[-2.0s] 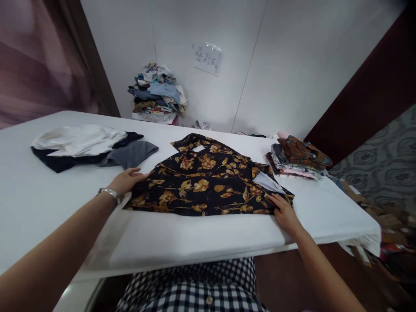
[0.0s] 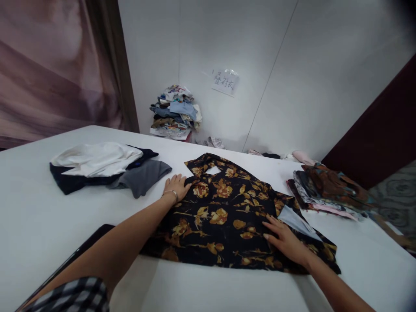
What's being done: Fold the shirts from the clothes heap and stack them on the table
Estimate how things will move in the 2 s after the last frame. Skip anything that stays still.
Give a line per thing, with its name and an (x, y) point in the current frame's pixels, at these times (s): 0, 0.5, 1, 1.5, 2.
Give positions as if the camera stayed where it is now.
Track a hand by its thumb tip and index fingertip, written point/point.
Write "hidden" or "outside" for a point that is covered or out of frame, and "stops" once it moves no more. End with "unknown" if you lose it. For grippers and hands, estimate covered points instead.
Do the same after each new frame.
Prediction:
black shirt with gold floral print: (233, 217) (227, 219) (222, 216) (233, 221) (242, 223)
left hand: (190, 184)/(186, 178) (190, 184)/(186, 179) (189, 184)/(188, 182) (190, 185)/(191, 184) (208, 205)/(206, 206)
right hand: (264, 231)/(261, 219) (210, 168)/(208, 162) (241, 134)/(235, 137) (377, 225)/(361, 213) (290, 224)/(288, 226)

